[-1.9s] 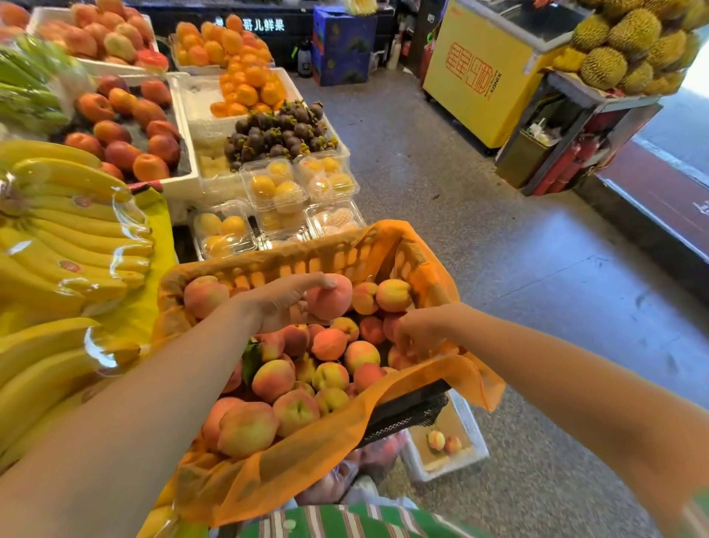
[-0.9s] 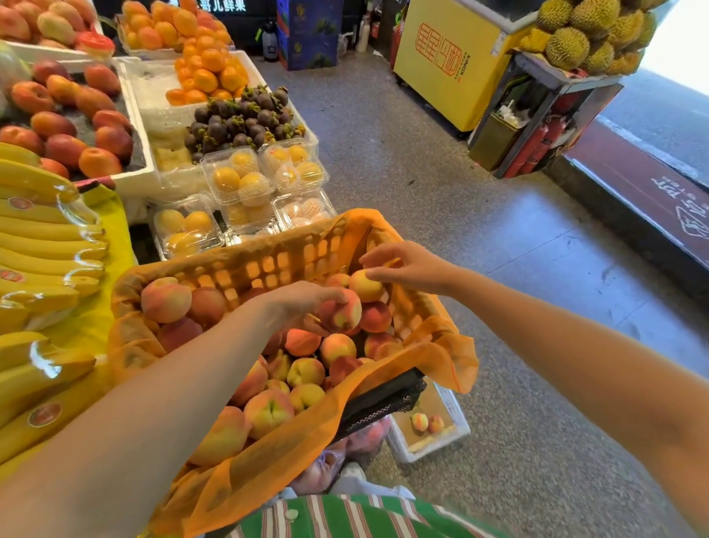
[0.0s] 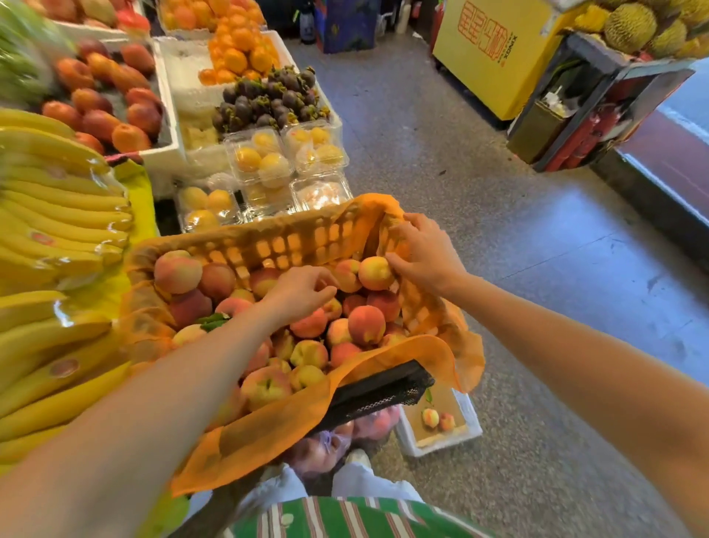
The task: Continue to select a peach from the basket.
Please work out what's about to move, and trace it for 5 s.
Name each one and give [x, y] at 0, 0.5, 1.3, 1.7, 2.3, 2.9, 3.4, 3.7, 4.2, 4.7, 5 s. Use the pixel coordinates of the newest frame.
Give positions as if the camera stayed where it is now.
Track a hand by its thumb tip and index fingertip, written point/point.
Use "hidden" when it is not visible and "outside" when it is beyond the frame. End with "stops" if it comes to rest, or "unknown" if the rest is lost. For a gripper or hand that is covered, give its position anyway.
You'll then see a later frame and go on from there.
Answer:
large pink-yellow peach: [225, 406] [225, 406] [204, 365] [232, 307] [264, 265] [276, 275] [296, 277] [288, 270] [278, 285] [277, 272] [281, 280]
large pale pink peach: [177, 272] [177, 272] [177, 272] [177, 272] [177, 272] [177, 272] [177, 272] [177, 272] [177, 272] [203, 276] [208, 279]
red and yellow peach: [255, 354] [255, 354] [251, 348] [298, 296] [342, 260] [390, 304] [396, 318] stops
left hand: [336, 288]/[337, 288] [215, 360]/[201, 350] [216, 384]/[218, 347] [213, 298]/[236, 293] [254, 239]/[281, 258] [270, 244]/[296, 279] [283, 245]/[314, 284] [270, 241]/[303, 287] [200, 284]/[153, 255] [215, 292]/[195, 248] [223, 299]/[212, 255]
right hand: [386, 253]/[392, 226] [242, 353]/[233, 338] [245, 364]/[232, 344] [291, 276]/[283, 303] [334, 257]/[322, 255] [395, 313]/[366, 301] [331, 291]/[326, 261] [284, 289]/[273, 250] [267, 292]/[265, 274] [264, 282]/[270, 259] [266, 291]/[276, 262]

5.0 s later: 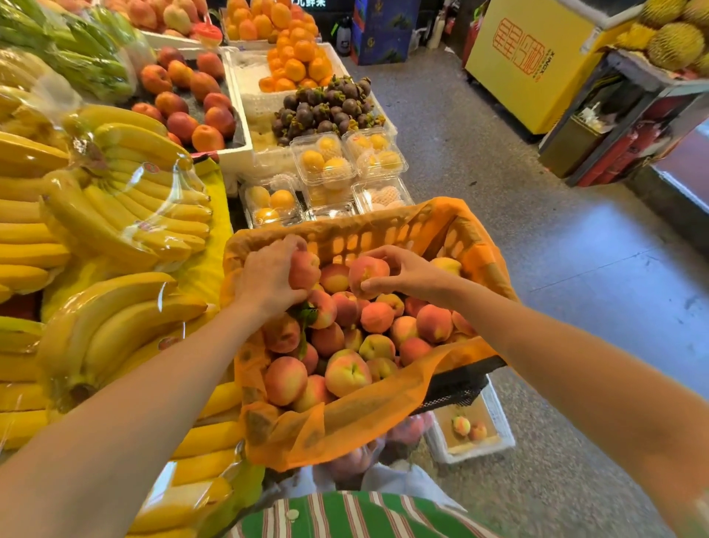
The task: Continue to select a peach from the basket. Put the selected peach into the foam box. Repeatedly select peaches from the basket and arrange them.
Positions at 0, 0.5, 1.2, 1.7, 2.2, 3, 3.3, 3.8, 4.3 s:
large pink-yellow peach: [368, 274] [542, 287] [685, 443] [528, 433] [478, 412] [472, 415] stops
large pale pink peach: [302, 270] [487, 277] [637, 424] [501, 418] [458, 406] stops
left hand: [311, 290]/[305, 247] [497, 307]/[492, 256] [663, 455]/[626, 412] [510, 433]/[503, 410] [462, 417]/[457, 398] [523, 430]/[523, 431] [615, 418]/[613, 419] [476, 348]/[468, 331] [396, 362]/[391, 358]
right hand: [360, 283]/[362, 257] [543, 288]/[519, 271] [671, 454]/[675, 426] [523, 437]/[527, 422] [474, 416]/[479, 403] [536, 426]/[530, 422] [625, 406]/[614, 406] [525, 345]/[511, 319] [446, 327]/[456, 341]

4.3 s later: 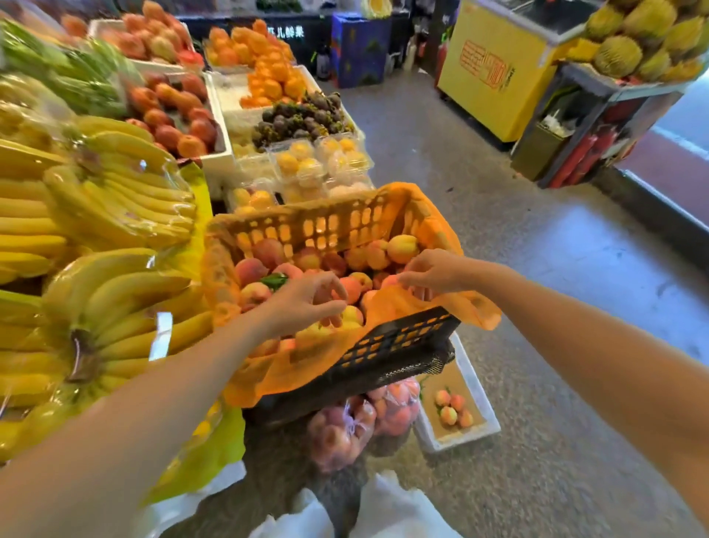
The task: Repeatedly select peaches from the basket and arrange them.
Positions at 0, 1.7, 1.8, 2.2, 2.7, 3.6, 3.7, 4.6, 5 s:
peach with green leaves: [287, 274] hidden [317, 225] [323, 238] [317, 246] [378, 223] [375, 225] [404, 254] [403, 254]
dark red peach: hidden [351, 217] [355, 214] [381, 231] [371, 268] stops
right hand: [393, 278]/[405, 293] [351, 203]/[342, 227] [359, 202]/[350, 219] [381, 236]/[377, 221] [381, 273]/[356, 262] [376, 210]/[371, 214] [381, 208]/[370, 217] [417, 255]/[418, 225] [423, 243]/[418, 227]

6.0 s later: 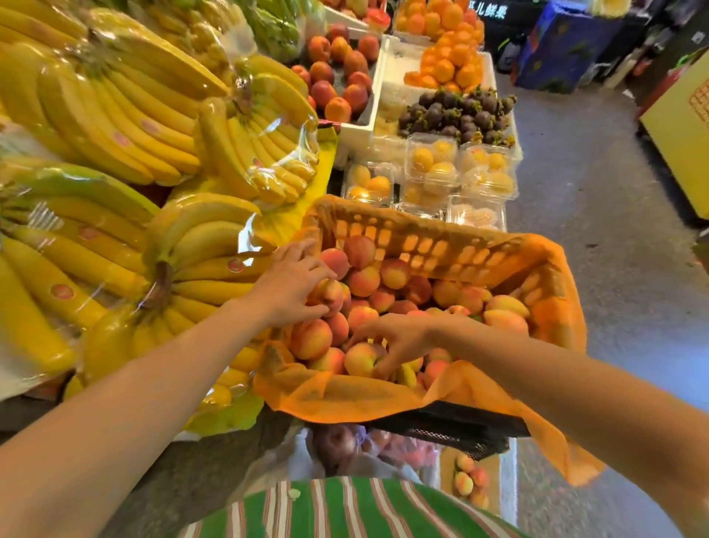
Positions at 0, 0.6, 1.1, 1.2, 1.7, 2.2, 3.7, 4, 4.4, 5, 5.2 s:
large green-pink peach: [363, 359] [443, 274] [493, 265] [502, 261] [475, 284] [491, 276] [503, 277] stops
orange-red peach: [326, 295] [369, 273] [411, 256] [409, 257] [409, 259] [423, 270] [438, 294] stops
small pink-orange peach: [362, 319] [362, 319] [362, 319] [362, 319] [362, 319] [362, 319] [362, 319] [362, 319] [363, 320] [379, 272] [373, 270]
left hand: [329, 310]/[336, 274] [384, 276]/[380, 254] [427, 250]/[432, 245] [433, 253]/[423, 245] [427, 255]/[420, 250] [435, 267]/[427, 261] [434, 278]/[441, 266] [372, 244]/[371, 246] [325, 268]/[334, 246] [393, 296]/[388, 260] [380, 291]/[390, 261]
right hand: [370, 372]/[348, 340] [450, 251]/[429, 270] [484, 256]/[480, 244] [488, 263]/[499, 244] [469, 291]/[479, 267] [499, 275]/[500, 262] [518, 280]/[523, 265] [423, 264]/[419, 251] [358, 321]/[362, 305] [380, 254]/[380, 273] [394, 268]/[388, 285]

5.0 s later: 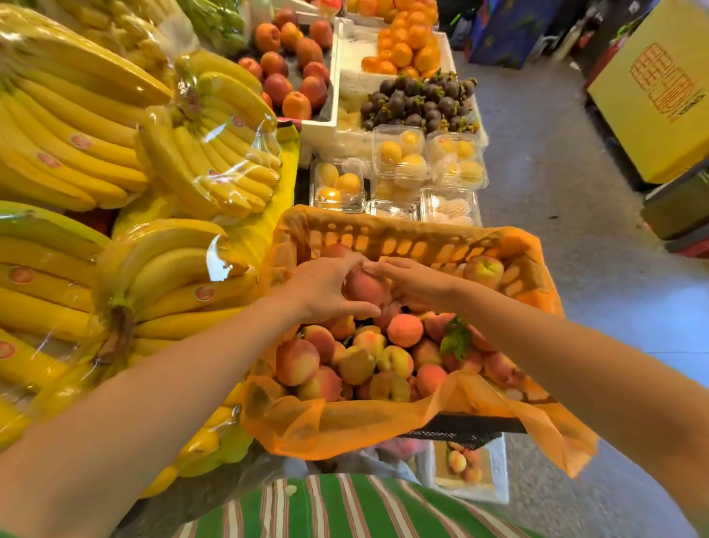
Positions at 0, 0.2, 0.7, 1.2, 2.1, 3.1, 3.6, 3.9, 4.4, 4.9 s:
small pink-orange peach: [363, 286] [357, 285] [352, 297] [368, 283] [414, 288] hidden hidden hidden hidden hidden
yellow-green peach: [389, 388] [389, 388] [389, 386] [438, 279] [443, 270] stops
round yellow peach: [356, 365] [356, 365] [356, 365] [356, 365] [356, 365] [356, 365] [356, 365] [358, 368] [356, 350] [353, 296]
left hand: [382, 311]/[371, 270] [367, 307]/[373, 272] [334, 322]/[372, 289] [391, 287]/[394, 275] [432, 282]/[419, 280] [475, 373]/[474, 376] [358, 276]/[367, 281] [303, 305]/[306, 291] [306, 297]/[313, 289] [367, 319]/[364, 276]
right hand: [363, 267]/[364, 285] [378, 279]/[374, 296] [399, 398]/[365, 374] [432, 286]/[437, 265] [464, 277]/[460, 270] [500, 393]/[486, 383] [406, 309]/[399, 304] [350, 359]/[339, 336] [353, 358]/[353, 339] [365, 271]/[351, 306]

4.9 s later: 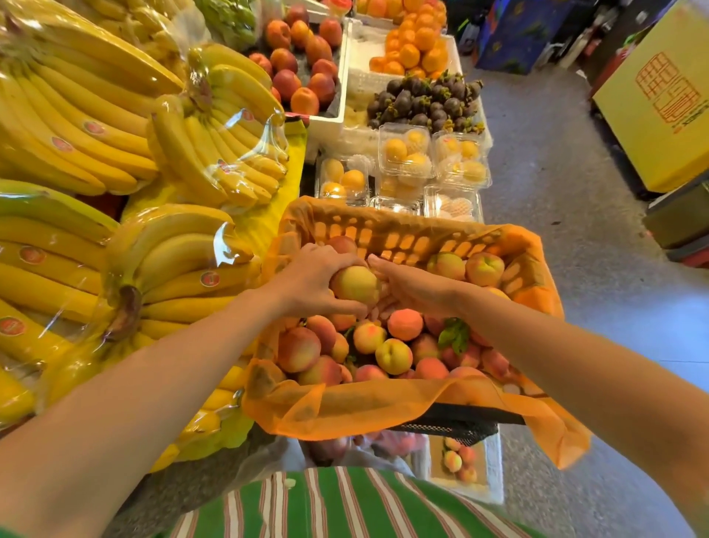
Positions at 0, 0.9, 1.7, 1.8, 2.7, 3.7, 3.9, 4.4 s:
round yellow peach: [354, 286] [341, 274] [299, 220] [301, 218] [420, 305] [427, 340] stops
dusky orange peach: [341, 247] [341, 247] [341, 249] [343, 250] [507, 321] [531, 386] [531, 386] hidden
left hand: [367, 308]/[365, 267] [351, 291]/[350, 257] [307, 219]/[302, 213] [309, 217]/[305, 212] [448, 313]/[444, 300] [445, 341]/[436, 314] [427, 299]/[428, 298] [320, 320]/[315, 312]
right hand: [367, 261]/[353, 297] [390, 318]/[382, 297] [330, 245]/[361, 248] [330, 244]/[361, 250] [499, 329]/[489, 304] [507, 365]/[495, 346] [467, 323]/[458, 313] [334, 343]/[311, 311]

